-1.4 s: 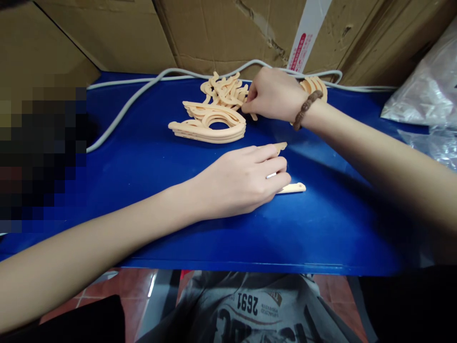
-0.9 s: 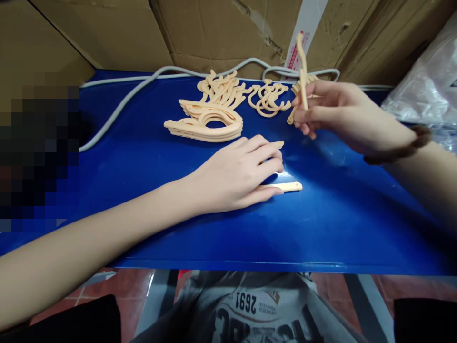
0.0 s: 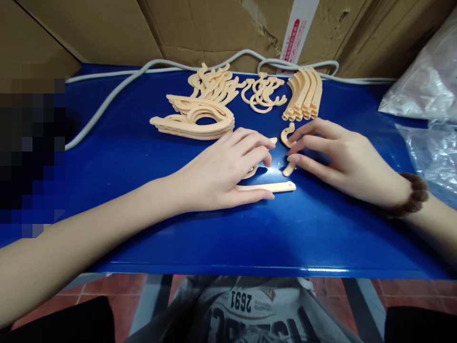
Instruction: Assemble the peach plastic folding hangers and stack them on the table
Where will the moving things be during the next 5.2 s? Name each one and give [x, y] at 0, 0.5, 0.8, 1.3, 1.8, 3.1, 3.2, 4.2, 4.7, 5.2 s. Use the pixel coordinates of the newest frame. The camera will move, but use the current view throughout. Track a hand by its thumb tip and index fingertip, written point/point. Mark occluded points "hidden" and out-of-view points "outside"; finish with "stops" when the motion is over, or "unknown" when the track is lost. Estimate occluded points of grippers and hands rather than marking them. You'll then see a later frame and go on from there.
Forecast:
peach folding hanger body with hook: [250, 170] [250, 169] [247, 168] [247, 165] [245, 164] [245, 162] stops
peach hanger arm extension piece: [290, 149] [336, 157] [316, 155] [316, 149] [312, 166] [313, 169] [315, 156] [308, 166] [306, 171] [304, 174]
left hand: [271, 195]/[268, 170] [268, 194]/[263, 187] [264, 187]/[257, 187] [267, 182]/[263, 178] [253, 163]/[268, 152] [264, 183]/[263, 180] [265, 183]/[263, 178] [272, 180]/[268, 176] stops
right hand: [293, 157]/[288, 160] [305, 151]/[326, 145] [308, 155]/[312, 152] [310, 151]/[309, 144] [298, 174]/[284, 168] [289, 179]/[286, 171] [293, 167]/[290, 164] [285, 174]/[279, 178] [289, 175]/[281, 167] [289, 173]/[287, 165]

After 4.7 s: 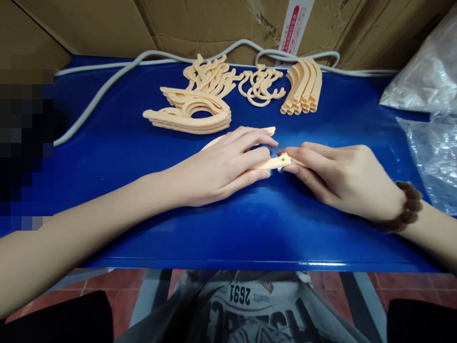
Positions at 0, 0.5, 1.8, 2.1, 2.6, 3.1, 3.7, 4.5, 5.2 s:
peach folding hanger body with hook: [244, 153] [243, 154] [244, 157] [244, 157] [243, 159] [244, 158] [245, 158] [244, 165] [248, 166]
peach hanger arm extension piece: [304, 165] [302, 168] [305, 173] [305, 174] [306, 175] [307, 176] [306, 176] [312, 197] [311, 203]
left hand: [270, 174]/[269, 172] [268, 174]/[267, 171] [269, 179]/[265, 176] [269, 181]/[262, 179] [268, 181]/[262, 181] [270, 181]/[262, 183] [268, 181]/[258, 184] [255, 174]/[263, 165] [259, 165]/[260, 149]
right hand: [287, 169]/[279, 161] [287, 167]/[285, 160] [287, 172]/[285, 160] [287, 173]/[285, 164] [281, 179]/[307, 183] [281, 180]/[312, 186] [279, 187]/[315, 190] [289, 239]/[314, 203] [284, 245]/[300, 204]

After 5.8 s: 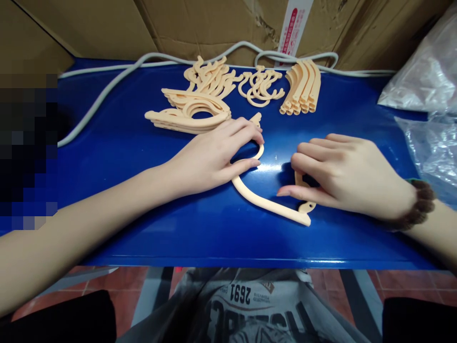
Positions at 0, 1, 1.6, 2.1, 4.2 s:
peach folding hanger body with hook: [247, 166] [250, 167] [252, 165] [255, 163] [270, 168]
peach hanger arm extension piece: [301, 187] [282, 189] [285, 175] [280, 165] [261, 150]
left hand: [260, 163]/[261, 150] [259, 152]/[264, 151] [255, 150]/[269, 146] [244, 150]/[272, 145] unknown
right hand: [279, 194]/[303, 178] [278, 204]/[284, 194] [281, 184]/[281, 177] [285, 173]/[282, 164] [283, 194]/[272, 161]

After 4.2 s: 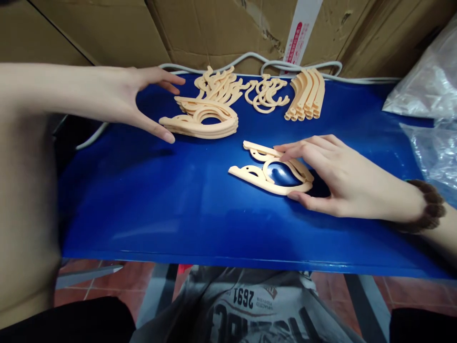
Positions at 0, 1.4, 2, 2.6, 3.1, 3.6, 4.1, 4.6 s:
right hand: [287, 197]/[277, 164] [276, 190]/[267, 157] [242, 152]/[241, 137] [222, 133]/[223, 107] [222, 130]/[229, 121] [223, 133]/[225, 111] [226, 133]/[222, 105] [226, 133]/[221, 107]

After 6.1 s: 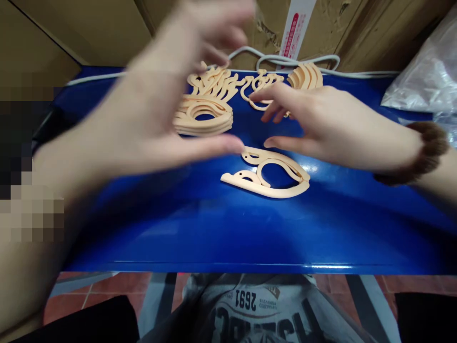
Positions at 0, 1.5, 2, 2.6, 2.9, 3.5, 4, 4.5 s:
peach folding hanger body with hook: [268, 174] [190, 100] [195, 104] stops
peach hanger arm extension piece: [258, 157] [172, 89] [178, 95] stops
right hand: [267, 143]/[248, 109] [292, 156]/[283, 145] [291, 156]/[281, 148] stops

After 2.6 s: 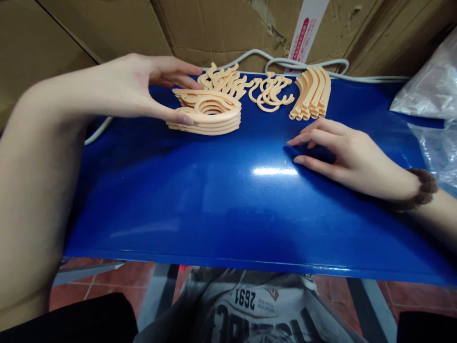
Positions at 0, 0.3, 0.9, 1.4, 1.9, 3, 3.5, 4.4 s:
right hand: [297, 159]/[286, 150] [296, 160]/[284, 151] [295, 161]/[284, 153] [297, 161]/[285, 151] [297, 160]/[285, 151] [296, 160]/[286, 147] [296, 160]/[286, 146] [277, 99]/[280, 101]

